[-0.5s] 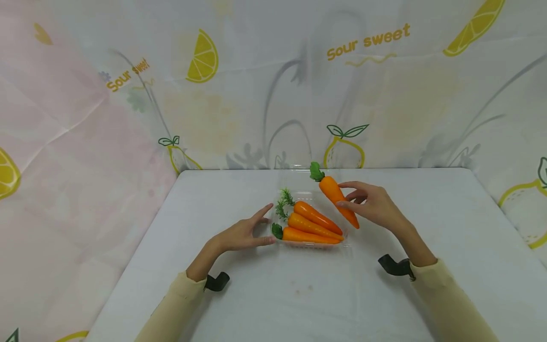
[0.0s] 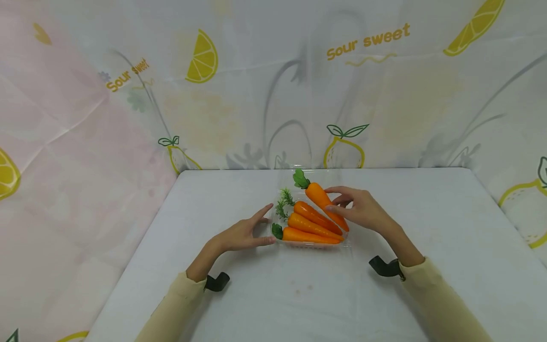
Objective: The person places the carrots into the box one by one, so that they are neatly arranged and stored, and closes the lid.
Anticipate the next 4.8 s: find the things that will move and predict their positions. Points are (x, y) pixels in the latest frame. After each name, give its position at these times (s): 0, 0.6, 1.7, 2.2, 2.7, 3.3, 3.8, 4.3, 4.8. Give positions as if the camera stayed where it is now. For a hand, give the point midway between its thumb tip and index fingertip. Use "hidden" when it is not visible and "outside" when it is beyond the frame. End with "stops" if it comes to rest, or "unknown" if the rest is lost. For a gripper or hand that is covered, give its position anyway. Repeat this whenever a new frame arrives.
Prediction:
orange toy carrot with green leaves: (323, 202) (314, 213) (308, 227) stops
clear plastic hinged box lid: (309, 181) (309, 181) (309, 181) (309, 181) (309, 181) (310, 181) (310, 180) (310, 176) (310, 192)
right hand: (322, 202) (313, 213) (311, 229) (320, 214) (336, 187) (341, 188) (340, 187) (342, 185) (348, 197)

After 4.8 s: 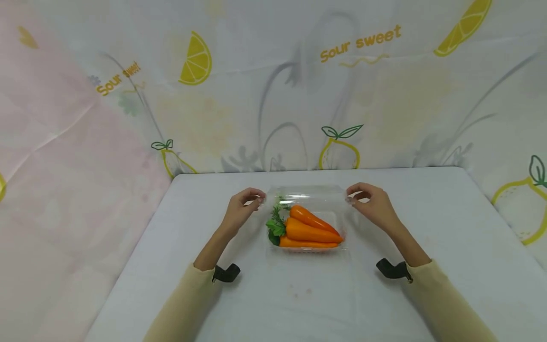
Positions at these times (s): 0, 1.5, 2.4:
clear plastic hinged box lid: (306, 194) (305, 220) (306, 221)
left hand: (259, 198) (264, 235) (262, 241)
right hand: (344, 198) (343, 236) (346, 236)

